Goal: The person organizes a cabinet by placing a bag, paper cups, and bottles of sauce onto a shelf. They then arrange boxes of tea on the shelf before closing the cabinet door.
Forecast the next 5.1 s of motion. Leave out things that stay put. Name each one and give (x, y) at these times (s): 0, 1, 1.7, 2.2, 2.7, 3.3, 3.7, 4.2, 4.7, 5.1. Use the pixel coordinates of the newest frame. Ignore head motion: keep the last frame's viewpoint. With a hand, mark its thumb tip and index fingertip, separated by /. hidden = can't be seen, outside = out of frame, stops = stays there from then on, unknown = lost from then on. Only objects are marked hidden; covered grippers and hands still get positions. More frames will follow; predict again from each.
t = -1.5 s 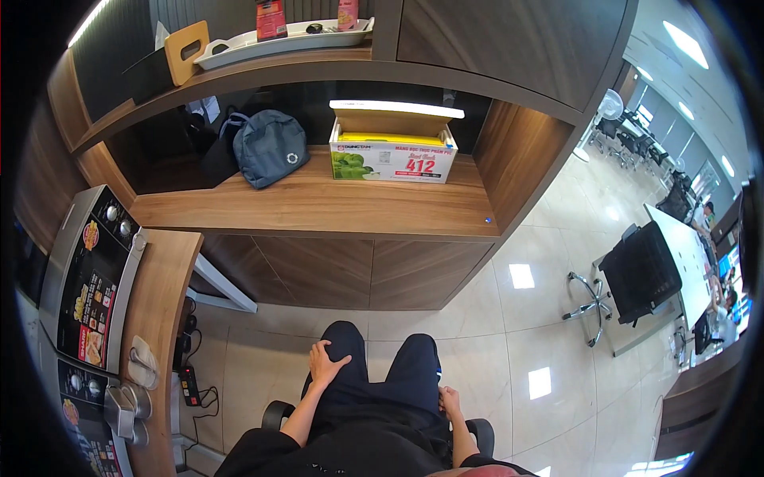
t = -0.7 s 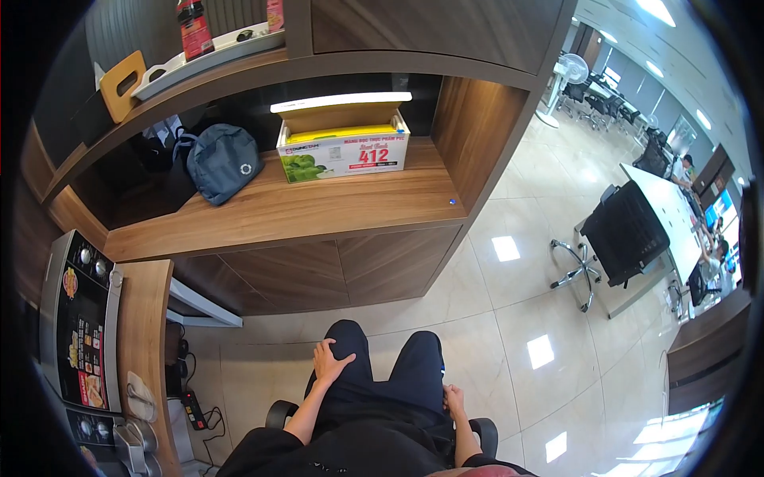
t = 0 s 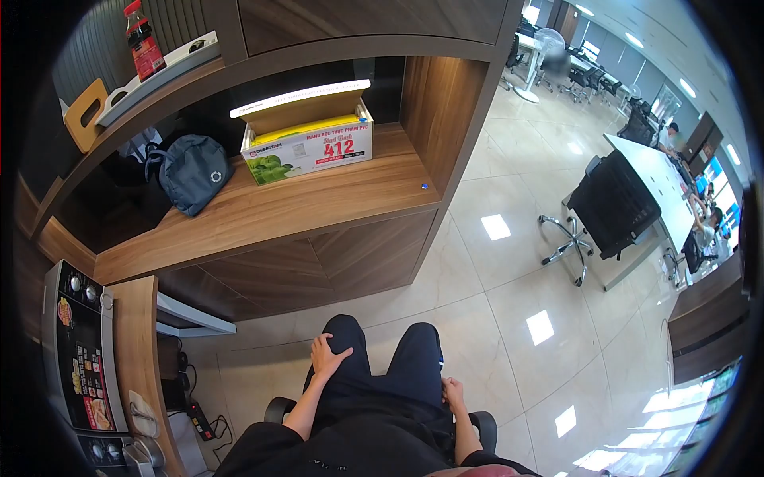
dark wooden cabinet door: (372, 19) (372, 19) (372, 19) (372, 19) (372, 19) (372, 19) outside outside outside outside
left hand: (351, 351)/(329, 336) (351, 351)/(330, 336) (354, 349)/(333, 334) (348, 351)/(326, 336) (317, 361)/(293, 350) (289, 375)/(266, 369) (282, 380)/(259, 377) (287, 376)/(264, 372) (297, 370)/(275, 362) (303, 367)/(282, 358)
right hand: (442, 378)/(446, 386) (442, 378)/(446, 386) (444, 378)/(449, 386) (443, 378)/(447, 385) (408, 263)/(417, 256) outside unknown

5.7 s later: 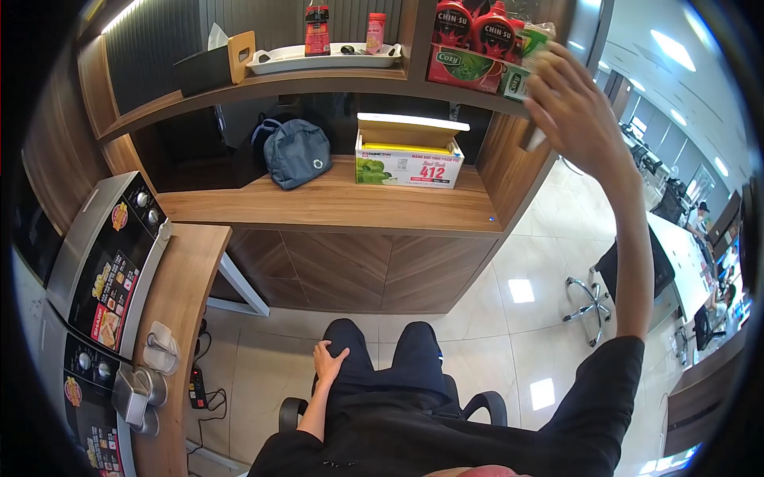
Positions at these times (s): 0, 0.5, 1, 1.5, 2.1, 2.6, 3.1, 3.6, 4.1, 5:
dark wooden cabinet door: (573, 60) (640, 109) (649, 136) stops
red Cozy tea box: (466, 69) (466, 69) (466, 69) (475, 70) (485, 71) (486, 75) (485, 61) (393, 61) (267, 226) (275, 200)
green Cozy tea box: (517, 82) (517, 82) (517, 82) (535, 85) (541, 85) (537, 83) (538, 67) (495, 81) (365, 185) (323, 179)
left hand: (347, 350)/(328, 342) (348, 351)/(329, 342) (407, 227)/(402, 205) (463, 87)/(462, 50) (465, 76)/(468, 47) (469, 66)/(474, 45) (465, 61)/(477, 44) (356, 87)/(354, 75) (251, 254)/(248, 251) (273, 232)/(263, 223)
right hand: (532, 94)/(538, 80) (650, 181)/(647, 187) (553, 122)/(559, 117) (515, 97)/(531, 71) (528, 94)/(533, 71) (520, 85)/(526, 67) (522, 83)/(526, 63) (507, 89)/(512, 75) (366, 177)/(369, 167) (327, 197)/(318, 187)

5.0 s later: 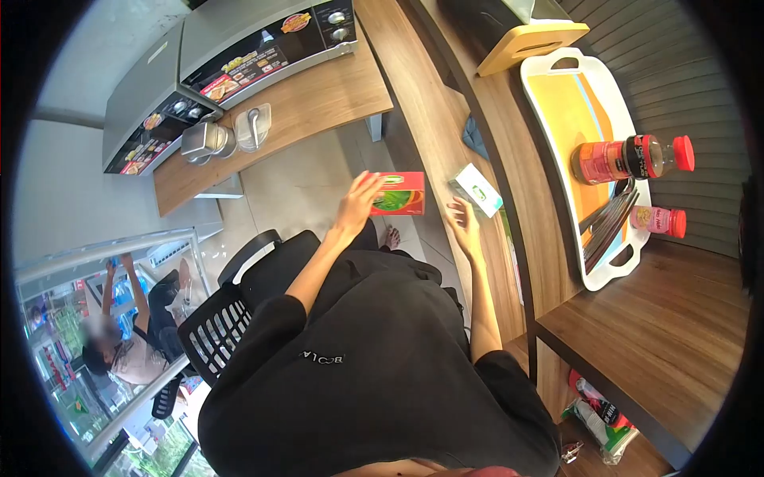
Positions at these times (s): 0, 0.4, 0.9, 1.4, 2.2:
red Cozy tea box: (395, 193) (462, 176) (479, 181) (491, 216) hidden
left hand: (376, 196)/(381, 180) (441, 182)/(453, 166) (454, 191)/(477, 182) (451, 295)/(471, 296) (570, 402)/(603, 384)
right hand: (446, 215)/(457, 197) (455, 204)/(482, 193) (477, 229)/(495, 234) (464, 335)/(472, 343) (574, 390)/(597, 397)

